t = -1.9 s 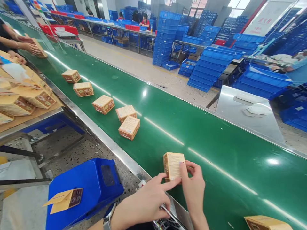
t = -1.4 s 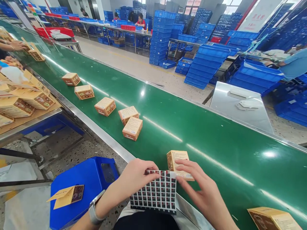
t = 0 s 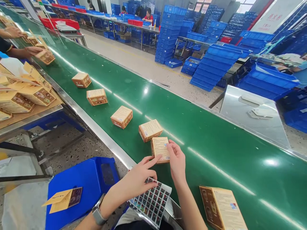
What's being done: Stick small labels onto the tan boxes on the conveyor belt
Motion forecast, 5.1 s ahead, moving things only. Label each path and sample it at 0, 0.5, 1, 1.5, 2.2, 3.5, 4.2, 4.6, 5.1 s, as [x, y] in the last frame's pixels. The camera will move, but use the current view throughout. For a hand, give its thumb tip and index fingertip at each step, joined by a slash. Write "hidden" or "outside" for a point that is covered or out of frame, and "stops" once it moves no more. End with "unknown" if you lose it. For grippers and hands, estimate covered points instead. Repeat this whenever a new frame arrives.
sheet of small holographic labels: [151, 201] [157, 207] [167, 210] [158, 196] [163, 202] [172, 207] [164, 210] [171, 217] [175, 205]
tan printed box: [161, 149] [172, 157] outside stops
tan printed box: [150, 130] [150, 130] [150, 130] [150, 130] [181, 151] [247, 190] stops
tan printed box: [122, 117] [122, 117] [122, 117] [122, 117] [122, 117] [122, 117] [188, 162] [196, 167] outside
left hand: [156, 185]/[155, 187] [162, 195]/[164, 196] [178, 190]/[176, 192] [167, 175]/[162, 180] [174, 186]/[172, 186] [178, 188]/[176, 190] [166, 193]/[166, 196] [173, 199]/[174, 204] [176, 186]/[178, 187]
right hand: [168, 144]/[167, 146] [179, 145]/[179, 146] [196, 187]/[191, 181] [188, 185]/[183, 184] [193, 149]/[189, 149] [194, 194]/[186, 190] [191, 157]/[187, 157] [196, 163]/[196, 166] [191, 189]/[186, 180]

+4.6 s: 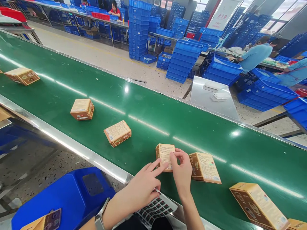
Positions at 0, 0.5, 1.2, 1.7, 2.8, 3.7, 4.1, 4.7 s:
sheet of small holographic labels: [156, 208] [156, 197] [139, 179] [142, 203] [158, 203] [142, 197] [137, 199] [145, 204]
tan printed box: [166, 157] [230, 201] [230, 201] [230, 201] [230, 201] [230, 201] [230, 201] hidden
left hand: [157, 192]/[158, 196] [156, 179]/[158, 179] [134, 161]/[131, 166] [142, 184]/[141, 187] [154, 188]/[152, 189] [141, 175]/[138, 180] [141, 172]/[138, 175] [150, 182]/[147, 184]
right hand: [173, 152]/[174, 155] [167, 178]/[163, 171] [169, 157]/[167, 151] [155, 141]/[154, 141] [172, 162]/[169, 158] [154, 174]/[153, 177] [148, 131]/[146, 132] [155, 136]/[158, 136]

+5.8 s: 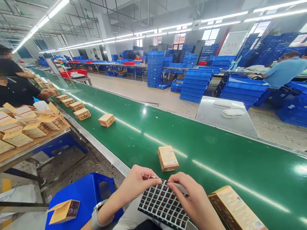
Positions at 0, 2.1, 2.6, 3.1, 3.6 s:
sheet of small holographic labels: [164, 203] hidden [133, 154] [133, 161] [150, 201]
tan printed box: [106, 119] [106, 119] [117, 137] [129, 135] [148, 157]

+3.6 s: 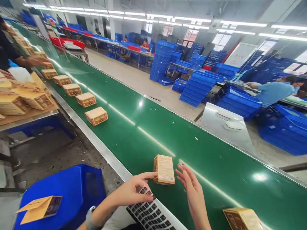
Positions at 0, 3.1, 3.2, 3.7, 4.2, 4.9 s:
sheet of small holographic labels: [151, 214] [136, 183] [146, 192] [146, 223] [157, 227] [163, 221]
tan printed box: [164, 169] hidden hidden outside stops
tan printed box: [96, 116] [141, 151] [152, 160] [165, 172] [173, 179] [188, 189]
left hand: [155, 203]/[155, 202] [136, 166]/[137, 163] [144, 177]/[144, 175] [155, 210]/[158, 209] [163, 216]/[166, 217] [168, 197]/[163, 202]
right hand: [185, 171]/[181, 165] [180, 167]/[177, 165] [172, 160]/[169, 158] [173, 163]/[170, 164] [179, 170]/[178, 173] [187, 190]/[183, 184]

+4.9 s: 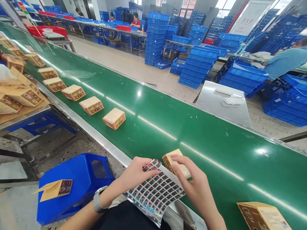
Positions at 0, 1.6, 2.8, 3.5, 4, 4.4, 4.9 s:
sheet of small holographic labels: [154, 190] [139, 181] [155, 182] [145, 189] [141, 187] [137, 186] [134, 185]
tan printed box: [91, 105] [91, 105] [91, 105] [91, 105] [91, 105] [108, 118] [131, 133]
left hand: [159, 171]/[154, 176] [143, 170]/[145, 168] [157, 162]/[154, 166] [153, 166]/[146, 173] [133, 164]/[133, 166] unknown
right hand: [175, 164]/[172, 160] [145, 135]/[145, 137] unknown

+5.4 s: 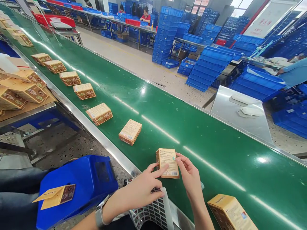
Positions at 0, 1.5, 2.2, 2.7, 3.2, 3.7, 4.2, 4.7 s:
sheet of small holographic labels: [151, 211] [167, 221] [175, 226] [187, 224] outside [180, 228] [180, 224] outside
tan printed box: [167, 163] [214, 192] [232, 207] outside stops
tan printed box: [130, 132] [130, 132] [130, 132] [130, 132] [130, 132] [130, 132] [130, 132] [190, 186]
left hand: [163, 196]/[160, 201] [184, 214]/[179, 219] [197, 224]/[192, 227] [189, 186]/[178, 191] [194, 214]/[195, 202] [194, 204]/[188, 207] [198, 200]/[187, 202] [206, 229]/[196, 225]
right hand: [178, 158]/[175, 159] [203, 173]/[194, 168] [212, 190]/[208, 176] [216, 221]/[212, 202] [200, 211]/[191, 213] [208, 214]/[201, 216] [218, 214]/[211, 210] [229, 193]/[218, 186]

